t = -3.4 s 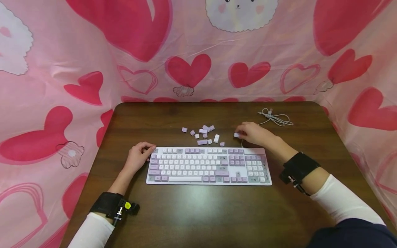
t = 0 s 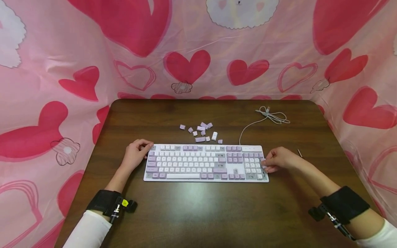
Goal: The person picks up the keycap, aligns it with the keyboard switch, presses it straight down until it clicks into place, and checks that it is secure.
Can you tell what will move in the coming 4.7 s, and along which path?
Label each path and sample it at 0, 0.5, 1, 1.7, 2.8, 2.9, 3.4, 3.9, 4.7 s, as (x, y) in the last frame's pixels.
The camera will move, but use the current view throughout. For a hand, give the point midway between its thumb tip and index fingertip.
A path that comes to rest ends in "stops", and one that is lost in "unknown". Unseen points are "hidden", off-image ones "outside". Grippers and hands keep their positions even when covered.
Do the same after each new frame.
right hand: (265, 166) (264, 165) (264, 165) (264, 165) (265, 163) (264, 162) (264, 160) (258, 140) (204, 127)

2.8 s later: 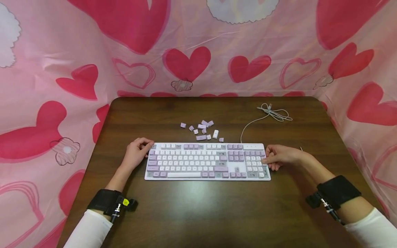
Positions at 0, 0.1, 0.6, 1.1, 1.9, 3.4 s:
right hand: (266, 161) (266, 161) (266, 158) (260, 138) (205, 125) (205, 125)

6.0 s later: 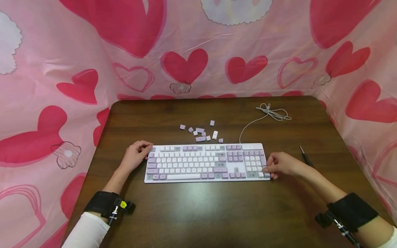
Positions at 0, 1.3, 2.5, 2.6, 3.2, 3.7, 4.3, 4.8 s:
right hand: (268, 172) (269, 175) (269, 174) (268, 173) (266, 162) (240, 136) (214, 136) (217, 137)

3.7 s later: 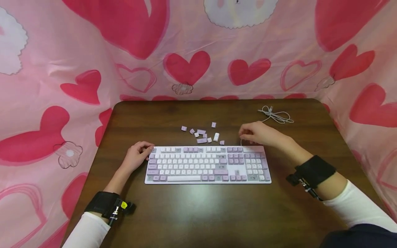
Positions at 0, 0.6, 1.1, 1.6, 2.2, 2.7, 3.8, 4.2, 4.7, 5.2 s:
wide white keycap: (216, 137) (216, 137) (216, 138) (228, 139) (243, 155) (250, 172) (250, 177) stops
right hand: (242, 139) (215, 137) (218, 139) (230, 141) (245, 157) (252, 176) (253, 179) (253, 179) (253, 179) (247, 165)

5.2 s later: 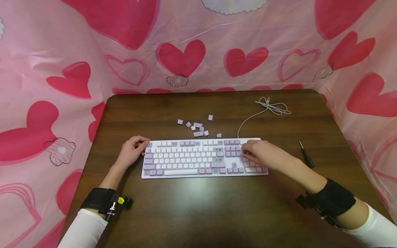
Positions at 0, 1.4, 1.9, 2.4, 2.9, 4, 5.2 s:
small purple arrow keycap: (219, 135) (218, 135) (223, 135) (233, 159) (234, 164) stops
right hand: (245, 159) (218, 136) (225, 137) (234, 161) (235, 167) stops

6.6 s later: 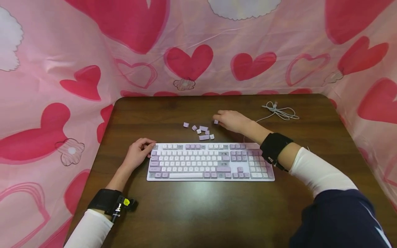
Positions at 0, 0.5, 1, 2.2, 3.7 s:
small purple keycap: (216, 121) (217, 123) (217, 124) (225, 149) (222, 170)
right hand: (217, 123) (217, 125) (217, 125) (226, 152) (220, 173)

